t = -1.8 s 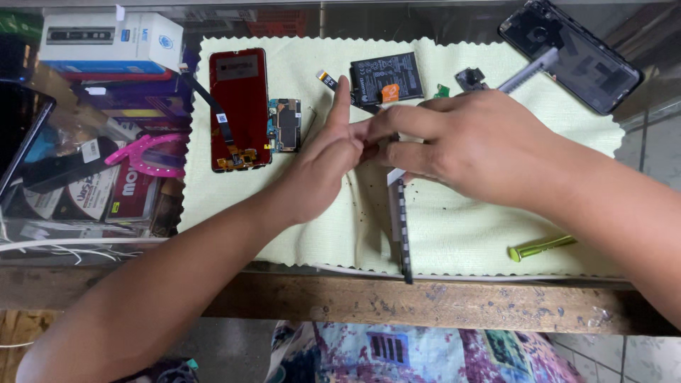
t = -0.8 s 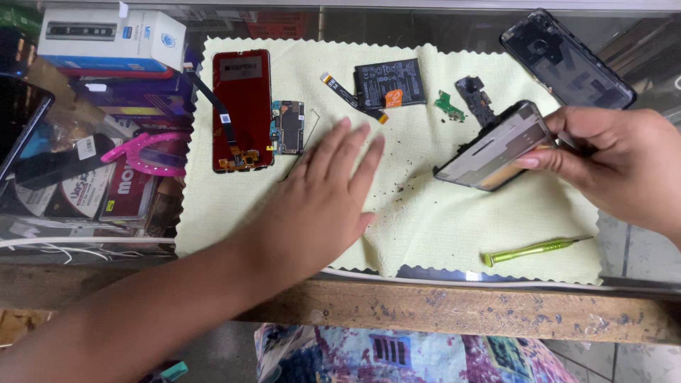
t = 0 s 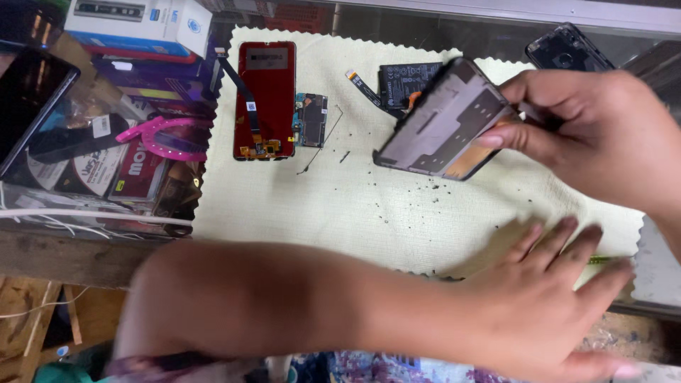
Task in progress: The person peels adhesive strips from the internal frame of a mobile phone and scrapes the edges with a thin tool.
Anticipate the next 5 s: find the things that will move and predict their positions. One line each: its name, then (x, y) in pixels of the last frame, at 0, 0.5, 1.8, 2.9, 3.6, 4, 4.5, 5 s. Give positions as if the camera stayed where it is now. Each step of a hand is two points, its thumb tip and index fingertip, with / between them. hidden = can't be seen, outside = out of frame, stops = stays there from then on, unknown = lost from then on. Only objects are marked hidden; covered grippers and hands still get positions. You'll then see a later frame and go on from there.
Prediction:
phone internal frame with copper patch: (445, 122) (402, 159) (379, 188) (379, 197) (369, 202) (373, 204) (381, 204) (386, 205)
silver utility knife: hidden hidden (601, 176) (570, 178) (572, 170) (565, 190) (567, 188) (567, 176)
left hand: (623, 362)/(612, 256) (400, 255)/(410, 113) (413, 259)/(409, 113) (420, 247)/(404, 109) (418, 254)/(417, 124) (420, 253)/(416, 130) (426, 254)/(417, 126) (430, 252)/(419, 123)
right hand: (488, 143)/(491, 118) (445, 175)/(435, 166) (458, 193)/(449, 167) (445, 194)/(440, 184) (445, 187)/(443, 176) (440, 204)/(444, 192) (438, 188)/(448, 184) (441, 201)/(449, 188)

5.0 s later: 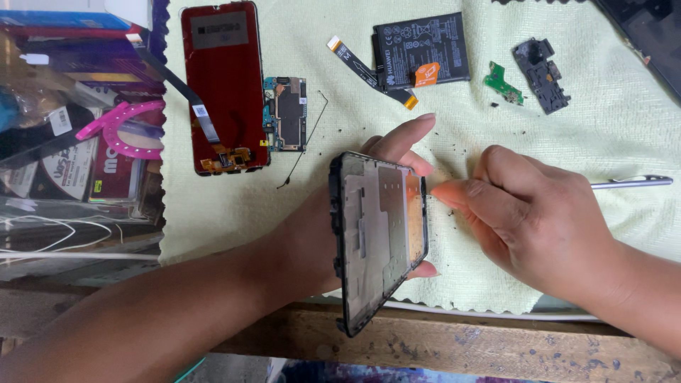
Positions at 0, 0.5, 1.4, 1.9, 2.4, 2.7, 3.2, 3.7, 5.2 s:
phone internal frame with copper patch: (377, 232) (374, 232) (384, 231) (386, 226) (406, 232) (407, 228) (408, 227) (402, 225) (454, 190)
silver utility knife: (621, 183) (627, 183) (623, 188) (624, 201) (619, 195) (624, 202) (622, 196) (621, 203) hidden
left hand: (433, 285)/(418, 125) (435, 288)/(418, 125) (434, 288)/(425, 123) (438, 285)/(422, 116) (441, 284)/(424, 111) (441, 281)/(412, 100) (442, 280)/(415, 100) (443, 281)/(410, 97) (389, 209)/(415, 153)
right hand: (449, 207)/(459, 192) (456, 192)/(446, 177) (449, 199)/(448, 185) (451, 200)/(450, 187) (447, 203)/(443, 190) (450, 197)/(456, 187) (449, 203)/(453, 195) (451, 199)/(451, 190) (518, 155)/(510, 132)

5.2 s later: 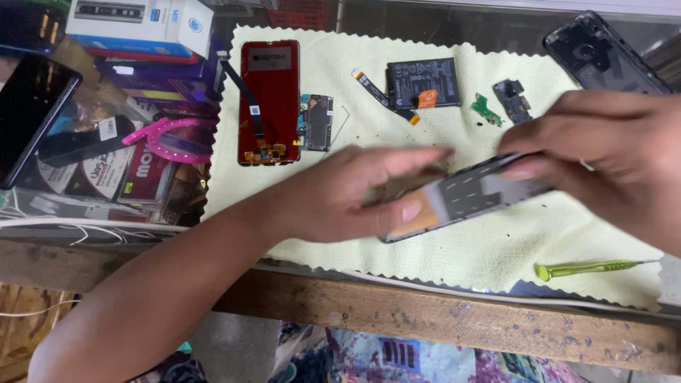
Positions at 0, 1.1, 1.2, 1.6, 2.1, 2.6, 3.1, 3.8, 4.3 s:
phone internal frame with copper patch: (468, 196) (479, 176) stops
silver utility knife: hidden (595, 213) (592, 217) (589, 217) (584, 215) (582, 214) (582, 204) stops
left hand: (416, 205)/(436, 164) (423, 225)/(426, 145) (424, 225)/(427, 144) (425, 225)/(427, 146) (425, 226)/(427, 147) (424, 226)/(426, 147) (423, 229)/(426, 147) (420, 226)/(427, 144) (423, 186)/(425, 146)
right hand: (521, 171)/(514, 152) (463, 205)/(447, 193) (457, 208)/(446, 195) (453, 212)/(441, 198) (450, 214)/(438, 199) (453, 212)/(438, 198) (457, 223)/(437, 206) (459, 220)/(438, 207) (451, 225)/(435, 211)

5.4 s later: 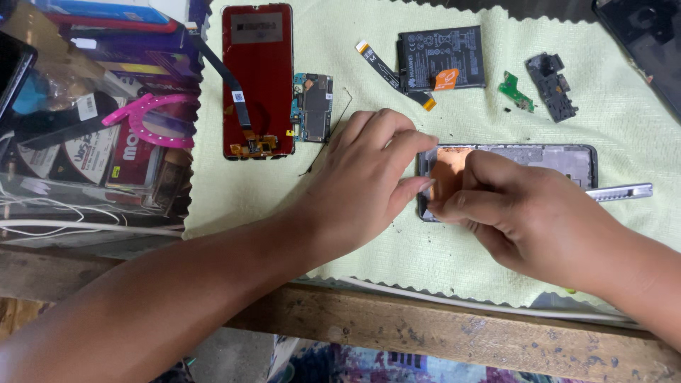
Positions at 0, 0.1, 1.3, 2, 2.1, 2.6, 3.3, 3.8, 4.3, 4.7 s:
silver utility knife: (614, 194) (623, 194) (641, 212) (633, 206) (633, 200) (636, 205) (630, 214) (626, 214) (626, 214) (624, 203)
left hand: (426, 186)/(429, 142) (424, 185)/(430, 141) (429, 226)/(436, 129) (429, 226)/(435, 130) (429, 227)/(435, 130) stops
right hand: (467, 230)/(440, 215) (469, 231)/(448, 215) (480, 202)/(457, 193) (470, 214)/(450, 197) (468, 213)/(452, 198) (473, 217)/(452, 203) (468, 219)/(452, 203) (466, 213)/(449, 201) (466, 217)/(449, 202) (470, 219)/(449, 203)

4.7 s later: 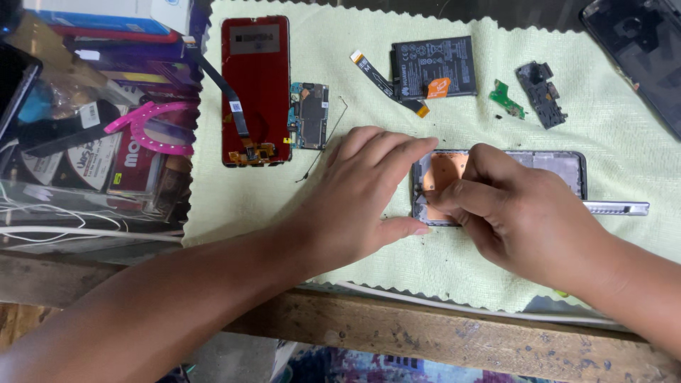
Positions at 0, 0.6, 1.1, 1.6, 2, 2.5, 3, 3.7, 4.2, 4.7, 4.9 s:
silver utility knife: (611, 207) (612, 213) (611, 215) (609, 215) (610, 197) (611, 213) (630, 202) (604, 214) (602, 216) (598, 198) (600, 208)
right hand: (462, 223)/(442, 207) (460, 221)/(442, 206) (460, 221)/(443, 206) (461, 219)/(446, 207) (459, 230)/(437, 212) (452, 224)/(439, 206) (476, 207)/(461, 193) (452, 215)/(435, 206) (448, 216)/(437, 205) (454, 229)/(432, 214) (459, 225)/(436, 212)

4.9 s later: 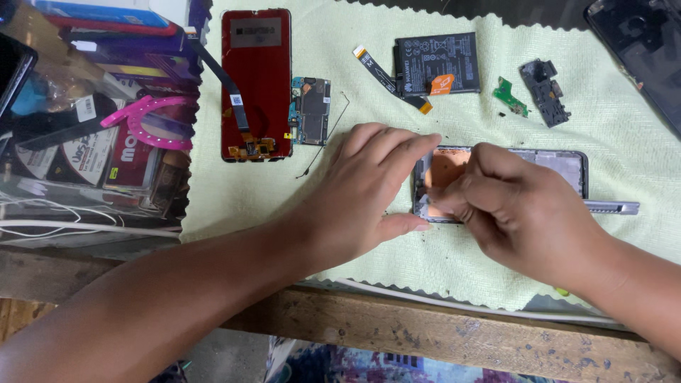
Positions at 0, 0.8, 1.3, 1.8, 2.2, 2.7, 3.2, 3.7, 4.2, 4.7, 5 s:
silver utility knife: (608, 206) (606, 199) (607, 205) (605, 200) (605, 189) (609, 208) (615, 194) (612, 208) (613, 196) (606, 184) (603, 193)
right hand: (463, 223)/(440, 209) (461, 224)/(434, 208) (464, 217)/(440, 203) (461, 218)/(439, 204) (462, 225)/(436, 209) (450, 223)/(441, 205) (457, 216)/(441, 200) (443, 213)/(442, 202) (449, 211)/(440, 200) (454, 218)/(431, 202) (443, 212)/(445, 202)

